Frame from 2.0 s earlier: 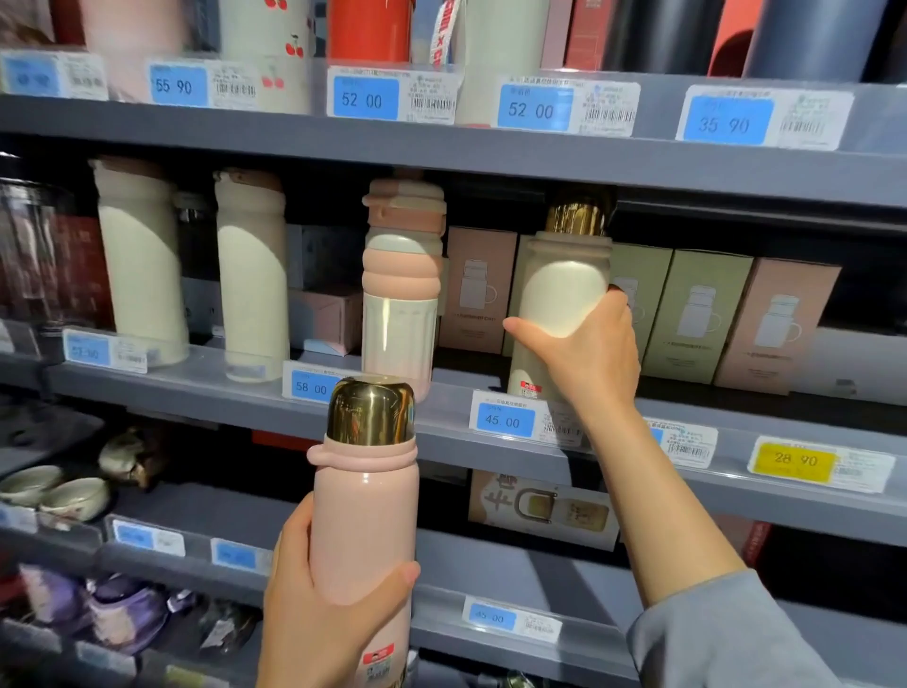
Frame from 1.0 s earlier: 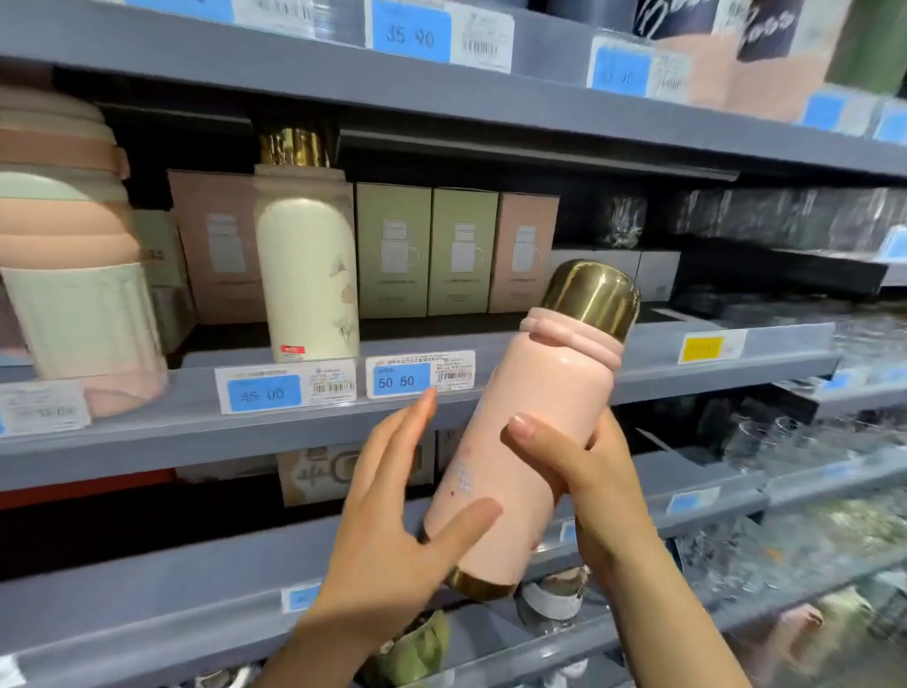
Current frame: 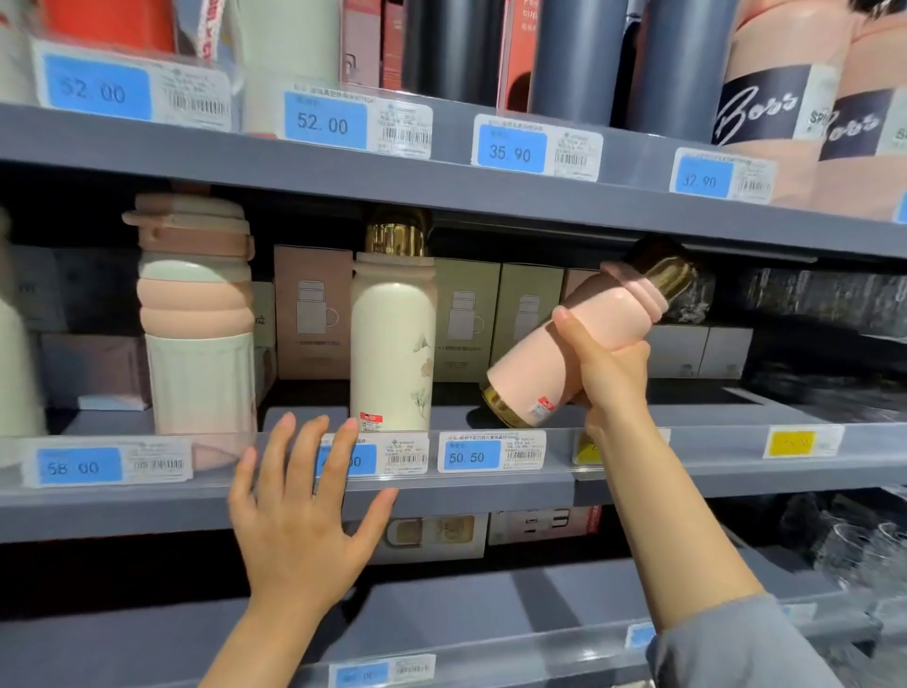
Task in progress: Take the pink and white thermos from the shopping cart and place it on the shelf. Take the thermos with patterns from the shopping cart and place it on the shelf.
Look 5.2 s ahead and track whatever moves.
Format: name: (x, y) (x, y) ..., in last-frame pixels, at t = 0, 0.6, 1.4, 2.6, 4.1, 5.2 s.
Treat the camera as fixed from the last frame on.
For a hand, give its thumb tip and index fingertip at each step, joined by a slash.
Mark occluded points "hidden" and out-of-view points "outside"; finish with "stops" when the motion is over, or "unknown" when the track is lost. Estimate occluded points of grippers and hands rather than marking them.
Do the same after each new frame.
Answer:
pink thermos with gold cap: (584, 340) (547, 336) (507, 327) stops
left hand: (380, 475)/(339, 419) (378, 475)/(338, 418) (378, 494)/(337, 426) unknown
right hand: (556, 312)/(609, 330) (507, 340)/(572, 318) (525, 441)/(539, 400) unknown

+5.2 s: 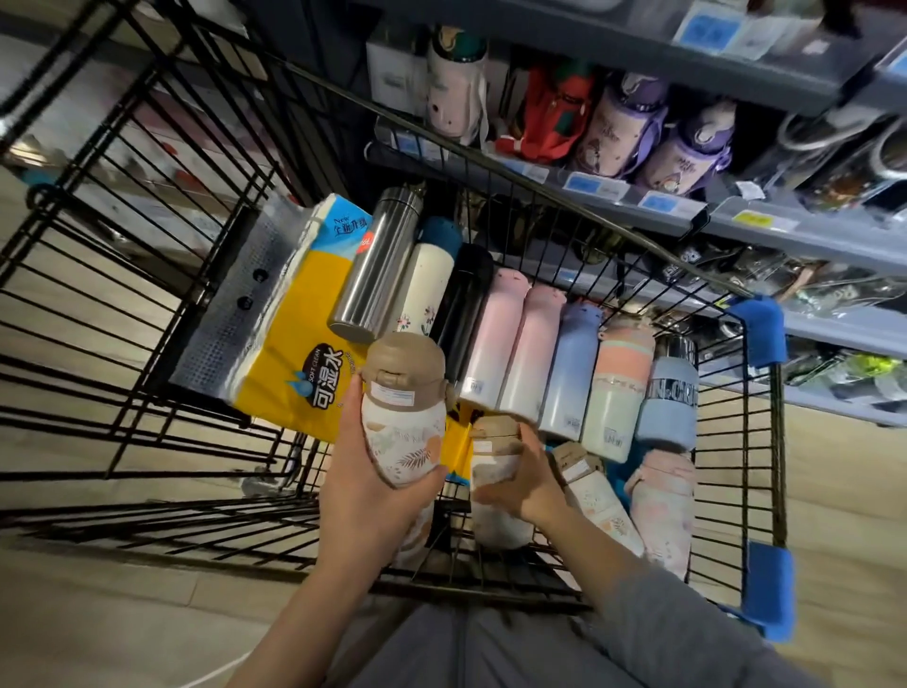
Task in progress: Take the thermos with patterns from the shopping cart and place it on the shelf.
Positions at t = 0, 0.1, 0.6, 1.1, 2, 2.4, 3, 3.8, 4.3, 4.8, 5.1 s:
tall leaf-patterned thermos with brown lid: (404, 433) (409, 436) (409, 441) (401, 430) outside outside outside outside outside outside outside
short leaf-patterned thermos with brown lid: (497, 479) (484, 477) (492, 475) (506, 475) outside outside outside outside outside outside outside
left hand: (454, 476)/(361, 372) (456, 477)/(368, 372) (455, 481)/(368, 373) (442, 466)/(365, 375) outside outside outside outside outside outside outside
right hand: (462, 496)/(516, 422) (460, 502)/(503, 428) (472, 472)/(535, 429) (472, 484)/(524, 443) outside outside outside outside outside outside outside

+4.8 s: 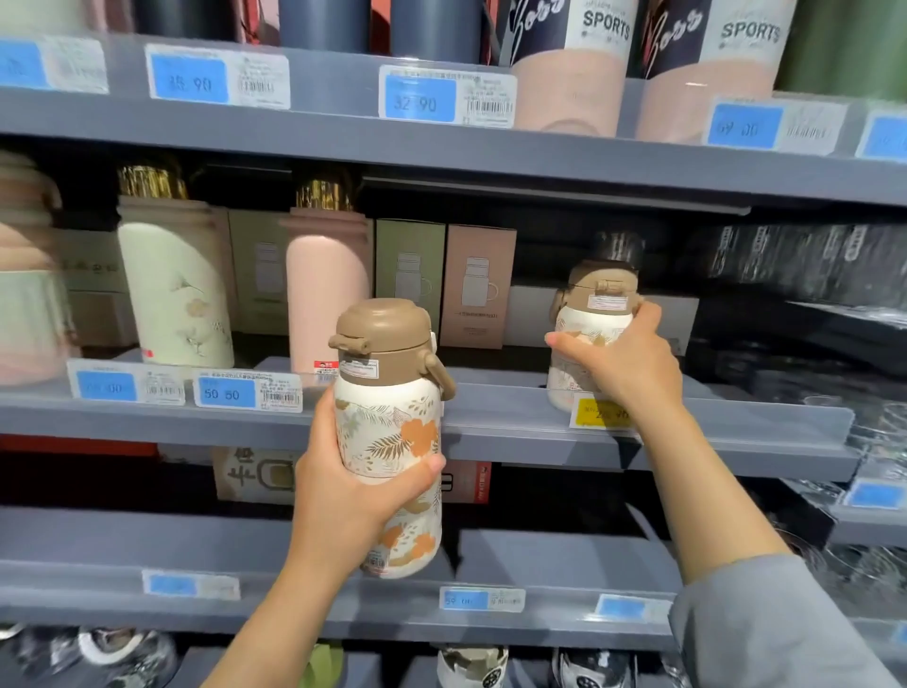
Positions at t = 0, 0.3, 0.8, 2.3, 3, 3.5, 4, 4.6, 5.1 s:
tall leaf-patterned thermos with brown lid: (391, 433) (412, 398) (613, 330) (463, 307) stops
left hand: (441, 472)/(378, 383) (464, 457)/(373, 338) (550, 392)/(512, 273) (344, 406)/(301, 365) (346, 405)/(300, 367) (341, 483)/(326, 416) outside unknown
right hand: (549, 331)/(631, 308) (566, 338)/(654, 286) (534, 360)/(619, 305) (466, 325)/(531, 242) (528, 354)/(620, 286) (452, 489)/(471, 459) outside unknown

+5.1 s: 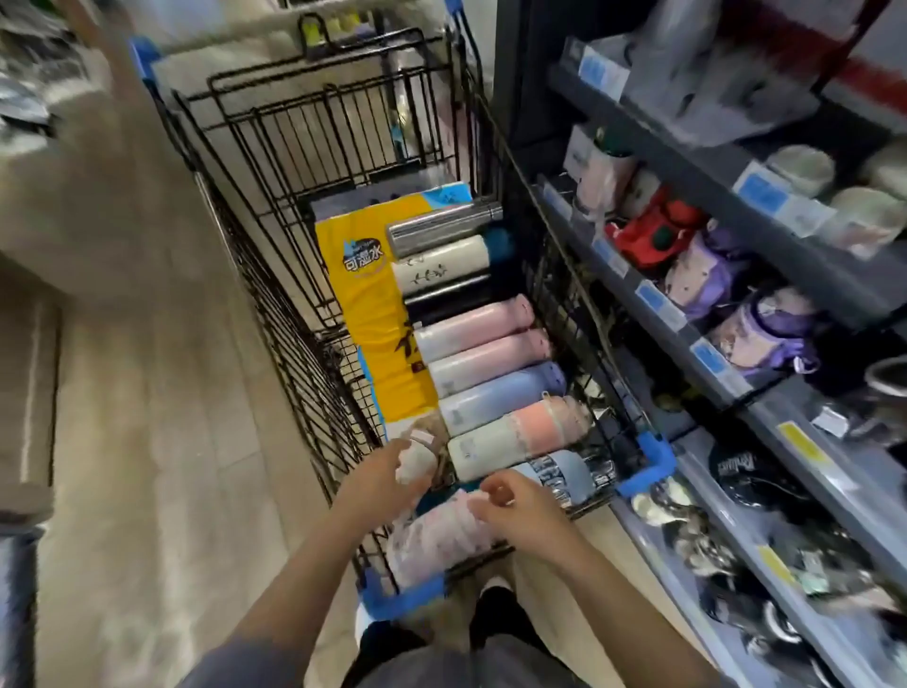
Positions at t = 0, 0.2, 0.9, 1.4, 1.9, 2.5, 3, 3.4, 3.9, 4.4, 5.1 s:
second short leaf-patterned thermos with brown lid: (417, 457) (410, 465) (409, 442) (393, 398) (399, 416) (401, 399) outside outside hidden hidden hidden
pink floral thermos with pink lid: (442, 536) (442, 536) (432, 525) (437, 530) (439, 528) (474, 521) outside hidden hidden hidden hidden
left hand: (429, 475)/(412, 439) (431, 468)/(401, 417) (427, 450)/(411, 419) (374, 426)/(387, 352) (373, 438)/(391, 366) (394, 457)/(399, 364) outside outside unknown
right hand: (467, 499)/(477, 489) (474, 489)/(488, 479) (451, 475)/(490, 470) (442, 500)/(475, 506) (422, 492)/(489, 519) (448, 490)/(530, 494) outside unknown

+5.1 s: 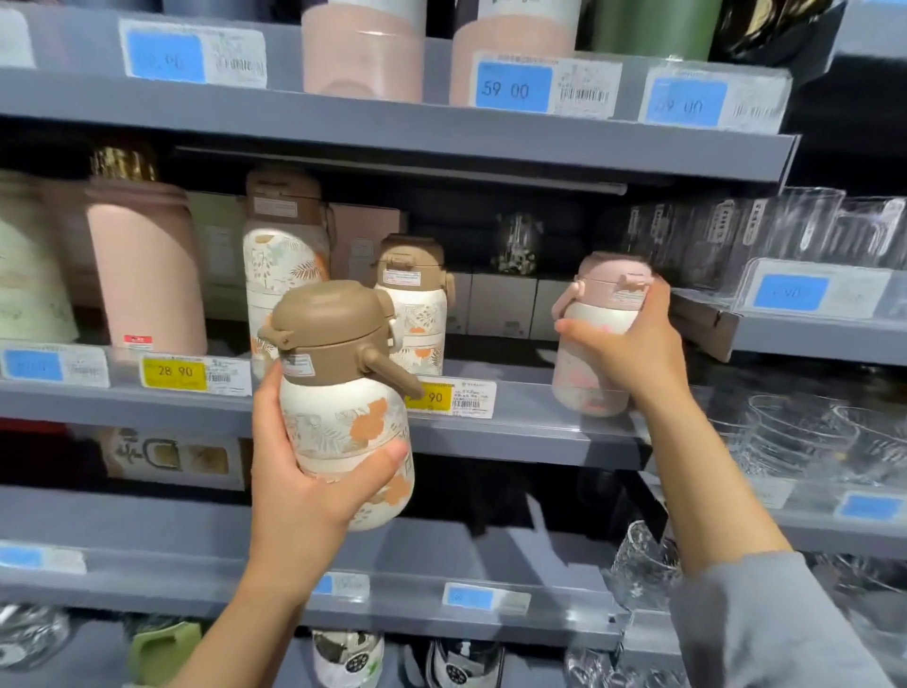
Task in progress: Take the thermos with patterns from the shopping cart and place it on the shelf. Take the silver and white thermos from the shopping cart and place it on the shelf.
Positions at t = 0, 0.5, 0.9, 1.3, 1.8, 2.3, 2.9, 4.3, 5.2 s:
second short leaf-patterned thermos with brown lid: (342, 404) (363, 403) (523, 358) (560, 316) (497, 326) (484, 314) (499, 317) hidden hidden
pink floral thermos with pink lid: (599, 335) (599, 335) (573, 296) (573, 296) (573, 296) (573, 296) (573, 296) hidden hidden
left hand: (404, 455)/(311, 348) (426, 462)/(336, 340) (537, 415)/(455, 298) (490, 420)/(444, 307) (389, 414)/(353, 364) (389, 414)/(351, 359) (388, 414)/(351, 360) outside unknown
right hand: (564, 318)/(633, 275) (563, 360)/(642, 290) (469, 428)/(585, 287) (508, 356)/(646, 241) (475, 323)/(520, 257) (447, 347)/(520, 245) (462, 353)/(538, 253) outside outside

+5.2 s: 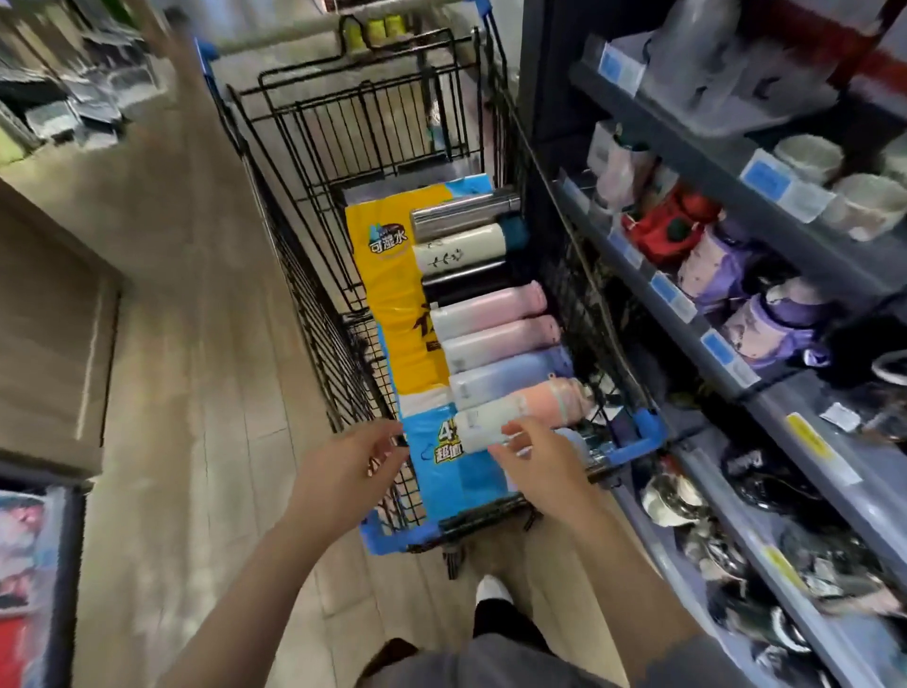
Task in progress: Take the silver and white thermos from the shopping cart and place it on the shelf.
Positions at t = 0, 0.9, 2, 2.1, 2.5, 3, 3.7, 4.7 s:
silver steel thermos: (465, 213) (466, 208) (355, 183) (354, 187) (360, 192) (361, 179) (631, 545) outside
white flower-print thermos with teal lid: (469, 247) (469, 247) (465, 241) (466, 243) (464, 245) (461, 278) outside outside
left hand: (400, 447)/(405, 427) (472, 219)/(461, 204) (360, 181)/(372, 196) (358, 180)/(370, 203) (362, 186)/(374, 205) (369, 195)/(375, 189) (569, 649)/(610, 495) outside
right hand: (490, 446)/(502, 434) (445, 356)/(480, 362) (452, 214)/(475, 251) (455, 213)/(475, 253) (449, 216)/(468, 253) (435, 260)/(465, 267) outside outside

